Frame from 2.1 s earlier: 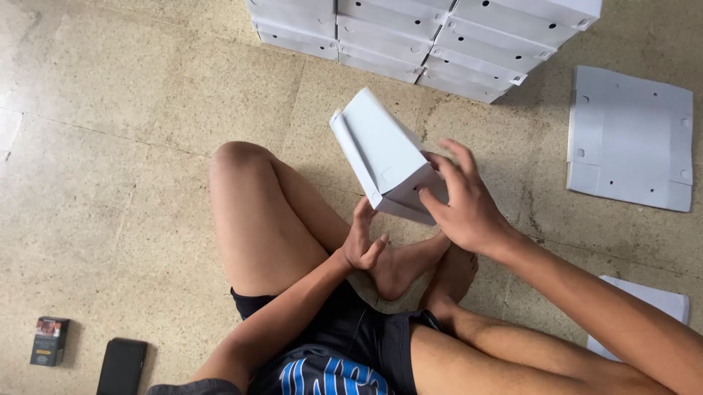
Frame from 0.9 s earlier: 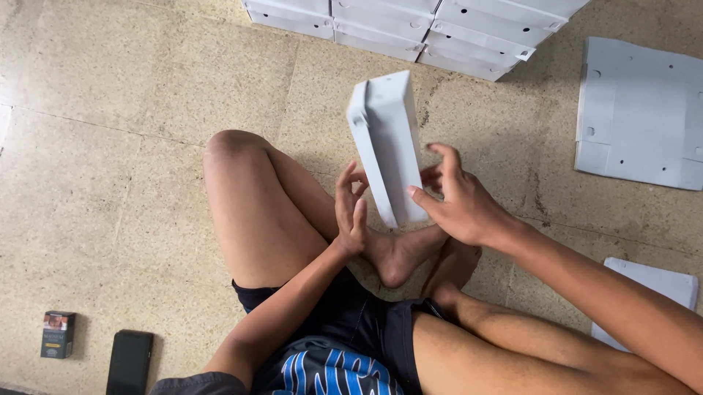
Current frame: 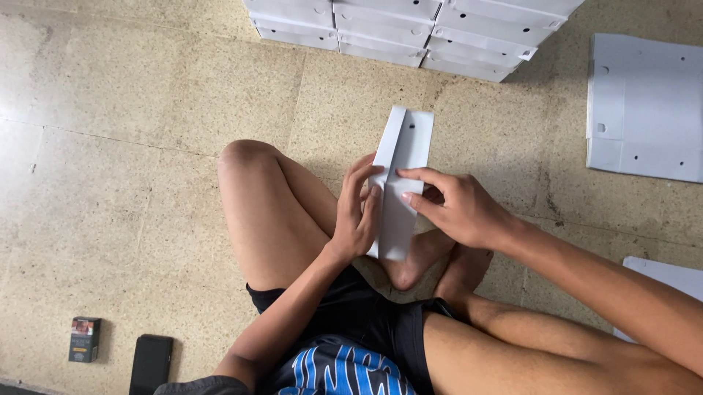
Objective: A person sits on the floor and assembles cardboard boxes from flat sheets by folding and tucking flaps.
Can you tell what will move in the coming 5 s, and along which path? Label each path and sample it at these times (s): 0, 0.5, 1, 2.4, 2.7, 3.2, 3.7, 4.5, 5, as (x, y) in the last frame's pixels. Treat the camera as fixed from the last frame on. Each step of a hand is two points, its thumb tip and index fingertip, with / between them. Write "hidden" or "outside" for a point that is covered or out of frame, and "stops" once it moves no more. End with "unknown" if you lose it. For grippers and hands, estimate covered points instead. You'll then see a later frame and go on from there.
white lidded cardboard box: (400, 181) (396, 156) (400, 154) (426, 190) (425, 189) (425, 189) (395, 128) outside outside
left hand: (375, 187)/(385, 166) (383, 207)/(367, 165) (408, 226)/(397, 194) (374, 188)/(377, 202) (375, 187)/(377, 200) (373, 187)/(376, 199) (319, 139)/(329, 140) outside unknown
right hand: (412, 198)/(402, 178) (408, 205)/(436, 132) (413, 178)/(469, 131) (469, 188)/(468, 203) (465, 189)/(468, 205) (464, 188)/(468, 206) (454, 147)/(442, 151) outside outside

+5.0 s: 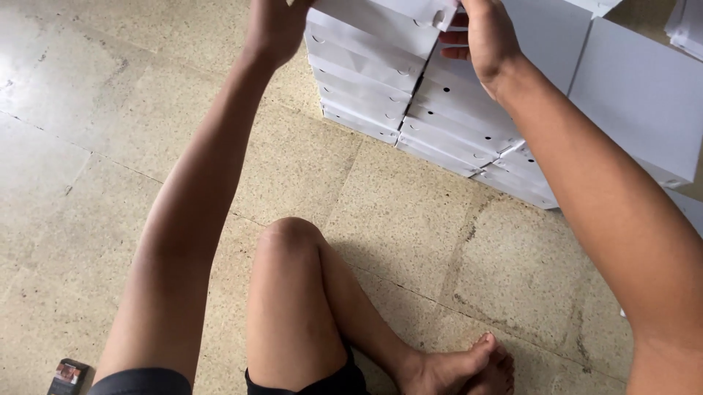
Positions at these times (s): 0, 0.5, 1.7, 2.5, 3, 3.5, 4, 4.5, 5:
white lidded cardboard box: (379, 13) (377, 18) (516, 6) stops
die-cut cardboard sheet with holes: (688, 211) (688, 211) (688, 211) (688, 211) (688, 211) (688, 211) (688, 211) outside outside
right hand: outside/(441, 12) (440, 4)/(431, 25) (553, 319)/(559, 299) (542, 376)/(530, 341) (701, 310)/outside (646, 278)/(666, 277) (661, 288)/(677, 286) (658, 285)/(689, 285) (641, 289)/(656, 285)

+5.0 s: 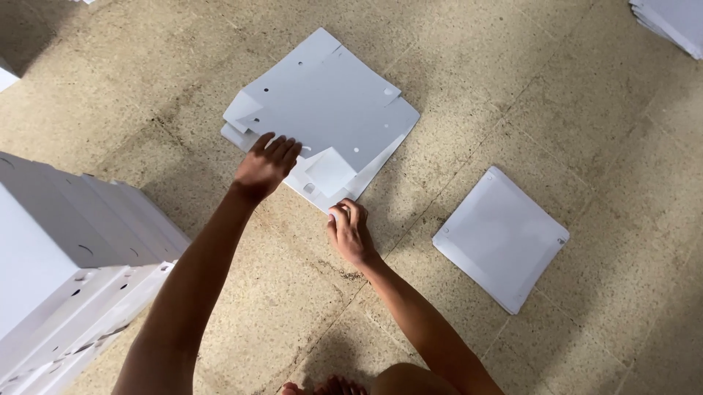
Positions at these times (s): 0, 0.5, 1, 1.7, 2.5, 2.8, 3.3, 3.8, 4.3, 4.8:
die-cut cardboard sheet with holes: (319, 112) (321, 107) (318, 143) outside outside outside outside outside outside outside
left hand: (295, 154)/(296, 149) (308, 131)/(307, 131) (221, 172)/(212, 166) outside outside outside outside outside outside outside
right hand: (331, 217)/(329, 209) (335, 212)/(331, 197) (332, 215)/(335, 195) outside/(252, 348) outside outside/(290, 380) (317, 381)/(312, 368) outside/(298, 388) outside outside

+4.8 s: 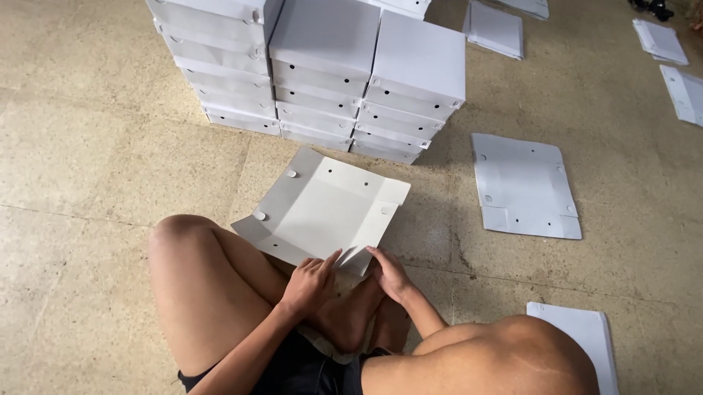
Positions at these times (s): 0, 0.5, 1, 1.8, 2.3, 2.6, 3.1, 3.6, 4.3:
left hand: (332, 269)/(339, 251) (327, 270)/(342, 244) (329, 275)/(339, 244) (335, 273)/(346, 247) (336, 278)/(351, 254) (335, 279)/(349, 251) (342, 280)/(344, 258) stops
right hand: (367, 246)/(361, 247) (352, 250)/(355, 249) (352, 265)/(355, 269) (351, 268)/(360, 271) (351, 268)/(358, 272) stops

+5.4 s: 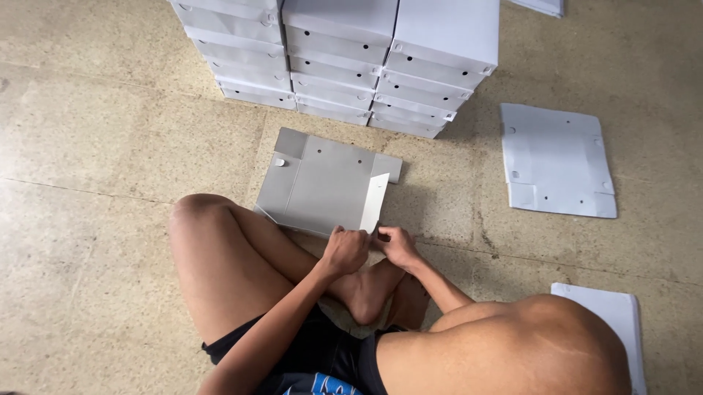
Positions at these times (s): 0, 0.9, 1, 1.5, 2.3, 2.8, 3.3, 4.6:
right hand: (367, 238)/(371, 243) (372, 236)/(374, 230) (372, 236)/(373, 231) (372, 238)/(375, 239) (365, 238)/(373, 222) stops

